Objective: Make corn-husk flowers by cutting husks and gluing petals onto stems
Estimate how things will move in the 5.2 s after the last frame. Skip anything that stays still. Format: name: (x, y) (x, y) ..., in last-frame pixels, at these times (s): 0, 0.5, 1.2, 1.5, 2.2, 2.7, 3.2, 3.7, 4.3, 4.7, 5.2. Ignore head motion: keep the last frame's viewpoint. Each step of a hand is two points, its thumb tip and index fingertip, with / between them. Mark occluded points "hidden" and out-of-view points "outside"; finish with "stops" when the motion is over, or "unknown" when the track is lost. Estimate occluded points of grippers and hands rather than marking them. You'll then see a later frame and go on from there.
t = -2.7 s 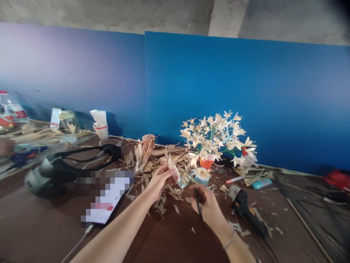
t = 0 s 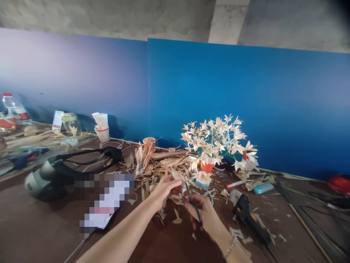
black-handled scissors: (192, 202) (192, 203) (193, 202) (194, 203) (194, 205) (194, 207) stops
left hand: (183, 181)/(182, 182) (185, 183)/(184, 186) (185, 184)/(184, 186) (184, 185)/(183, 186) (182, 187)/(180, 188) (180, 190)/(179, 190) (178, 187)/(177, 186) (177, 179)/(175, 176) (177, 180)/(174, 179) stops
right hand: (183, 202)/(185, 206) (183, 202)/(185, 205) (184, 201)/(187, 206) (183, 204)/(188, 208) (185, 209)/(189, 211) (187, 211)/(189, 214) stops

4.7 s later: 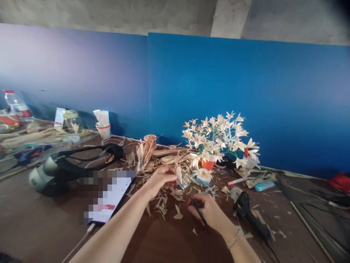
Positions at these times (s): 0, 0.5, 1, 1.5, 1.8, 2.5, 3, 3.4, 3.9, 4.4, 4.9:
left hand: (178, 177)/(176, 176) (178, 177)/(176, 176) (179, 172)/(177, 176) (178, 174)/(176, 175) (178, 174)/(175, 173) (179, 172)/(177, 172) (180, 172)/(178, 172) (179, 172)/(177, 172) (177, 170)/(174, 170) (179, 172)/(176, 173) (181, 176)/(179, 177)
right hand: (188, 208)/(188, 209) (188, 207)/(189, 210) (189, 209)/(189, 211) (190, 211)/(192, 216) (190, 209)/(191, 214) (189, 208)/(189, 210) (186, 206)/(189, 208) (186, 206)/(190, 208) (189, 207)/(191, 209) (189, 210)/(190, 210) (190, 211)/(191, 213)

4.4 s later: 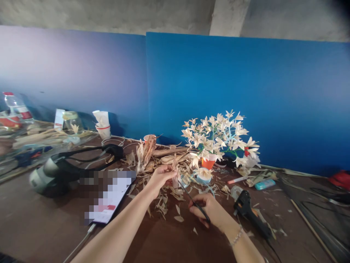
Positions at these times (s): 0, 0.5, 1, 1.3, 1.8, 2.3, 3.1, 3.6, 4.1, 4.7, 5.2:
left hand: (179, 172)/(176, 172) (181, 175)/(179, 176) (177, 170)/(174, 171) (175, 168)/(172, 169) (181, 172)/(178, 175) (183, 176)/(180, 174) (181, 177)/(183, 170) (180, 179)/(184, 171) (180, 176)/(182, 176) stops
right hand: (190, 209)/(190, 210) (191, 210)/(191, 212) (190, 209)/(192, 208) (186, 206)/(189, 208) (186, 203)/(189, 206) (187, 201)/(191, 206) (187, 203)/(191, 208) (187, 206)/(191, 210) (189, 211)/(191, 213) stops

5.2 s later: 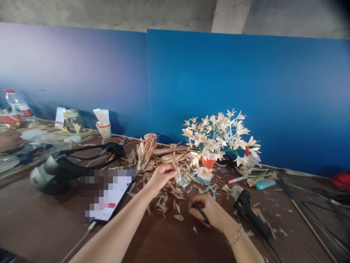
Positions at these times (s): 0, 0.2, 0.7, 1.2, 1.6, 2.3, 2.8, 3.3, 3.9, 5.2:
black-handled scissors: (194, 205) (194, 204) (194, 203) (195, 202) (197, 202) (197, 202) (197, 202) (196, 202) (195, 202) (196, 213)
pale corn husk piece: (176, 169) (175, 169) (176, 169) (176, 169) (178, 170) (178, 172) (174, 168) (177, 170) (180, 174) (173, 174)
left hand: (179, 171)/(180, 173) (179, 171)/(180, 171) (178, 171)/(178, 170) (178, 170)/(178, 169) (179, 171)/(178, 170) (181, 172)/(180, 172) (175, 167)/(174, 168) (178, 173)/(178, 167) (180, 175)/(181, 171) (175, 168)/(172, 170)
right hand: (189, 211)/(191, 214) (189, 211)/(190, 213) (189, 209)/(190, 210) (189, 207)/(190, 210) (188, 204)/(191, 207) (188, 204)/(191, 206) (190, 206)/(191, 206) (190, 208)/(190, 208) (190, 207)/(190, 209) (193, 220)/(193, 224)

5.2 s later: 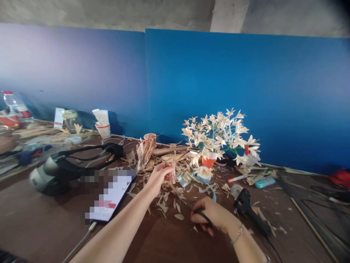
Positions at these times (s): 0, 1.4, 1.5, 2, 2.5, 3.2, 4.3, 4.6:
black-handled scissors: (196, 212) (196, 205) (196, 210) (199, 214) (200, 218) (196, 217) (202, 199) (205, 201)
pale corn husk piece: (173, 173) (171, 184) (171, 184) (172, 189) (172, 190) (172, 189) (175, 178) (175, 172)
left hand: (175, 168)/(172, 170) (180, 175)/(177, 178) (178, 175)/(176, 178) (179, 181)/(179, 185) (179, 183)/(177, 186) (178, 182)/(177, 186) (180, 173)/(176, 177) (179, 170)/(177, 171)
right hand: (193, 219)/(194, 223) (189, 211)/(194, 218) (189, 216)/(193, 221) (194, 224)/(195, 228) (195, 229)/(197, 233) (190, 228)/(193, 231) (194, 201)/(199, 207) (197, 205)/(203, 211)

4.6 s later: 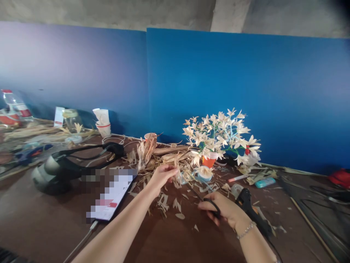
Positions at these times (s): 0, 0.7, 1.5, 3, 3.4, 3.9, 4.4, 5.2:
black-handled scissors: (206, 200) (202, 194) (195, 197) stops
pale corn husk piece: (176, 172) (178, 180) (189, 188) (182, 189) (183, 189) (190, 190) (193, 189) (193, 189)
small cut husk petal: (180, 216) (180, 216) (180, 216) (179, 214) (184, 203) (191, 190) stops
left hand: (180, 169)/(178, 171) (179, 182)/(182, 180) (186, 191)/(188, 191) (180, 189)/(182, 192) (181, 188)/(186, 190) (190, 188)/(191, 191) (190, 190)/(194, 190) (191, 189)/(194, 191)
right hand: (198, 204)/(203, 210) (204, 196)/(204, 191) (195, 193)/(192, 194) (182, 211)/(180, 208) (187, 205)/(182, 207) (194, 190)/(194, 196) (195, 189)/(197, 197) (195, 187)/(198, 196)

